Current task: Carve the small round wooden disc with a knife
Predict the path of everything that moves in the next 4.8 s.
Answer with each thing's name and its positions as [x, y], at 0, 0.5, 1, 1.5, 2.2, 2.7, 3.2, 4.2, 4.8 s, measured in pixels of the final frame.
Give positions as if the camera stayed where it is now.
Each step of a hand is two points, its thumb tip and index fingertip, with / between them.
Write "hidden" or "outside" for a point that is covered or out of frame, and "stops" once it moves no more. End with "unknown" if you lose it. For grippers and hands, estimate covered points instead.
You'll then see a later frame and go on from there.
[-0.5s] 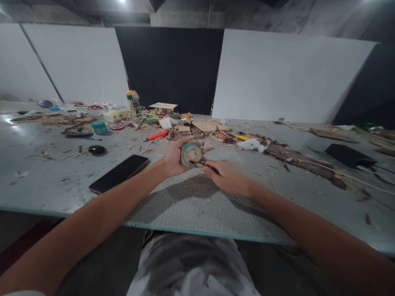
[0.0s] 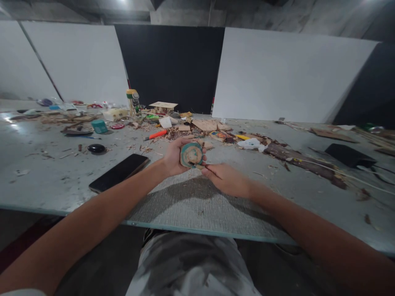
round wooden disc with teal rim: [191, 155] [191, 154] [189, 151] [187, 149] [189, 151] [191, 151] [191, 152] [192, 152] [204, 154]
thin wooden-handled tool: [202, 168] [200, 170] [205, 158] [205, 159] [204, 161] [204, 160] [204, 161] [206, 161] [224, 148]
left hand: [191, 142]/[200, 145] [190, 141]/[199, 143] [187, 138]/[197, 139] [183, 136]/[195, 136] [188, 140]/[199, 139] [191, 142]/[201, 139] [193, 143]/[201, 141] [191, 142]/[202, 141] [201, 138]/[212, 141]
right hand: [202, 171]/[209, 182] [200, 172]/[207, 182] [207, 162]/[213, 172] [205, 160]/[212, 173] [203, 160]/[210, 176] [203, 159]/[208, 173] [203, 159]/[208, 172] [205, 159]/[214, 171] [210, 152]/[219, 159]

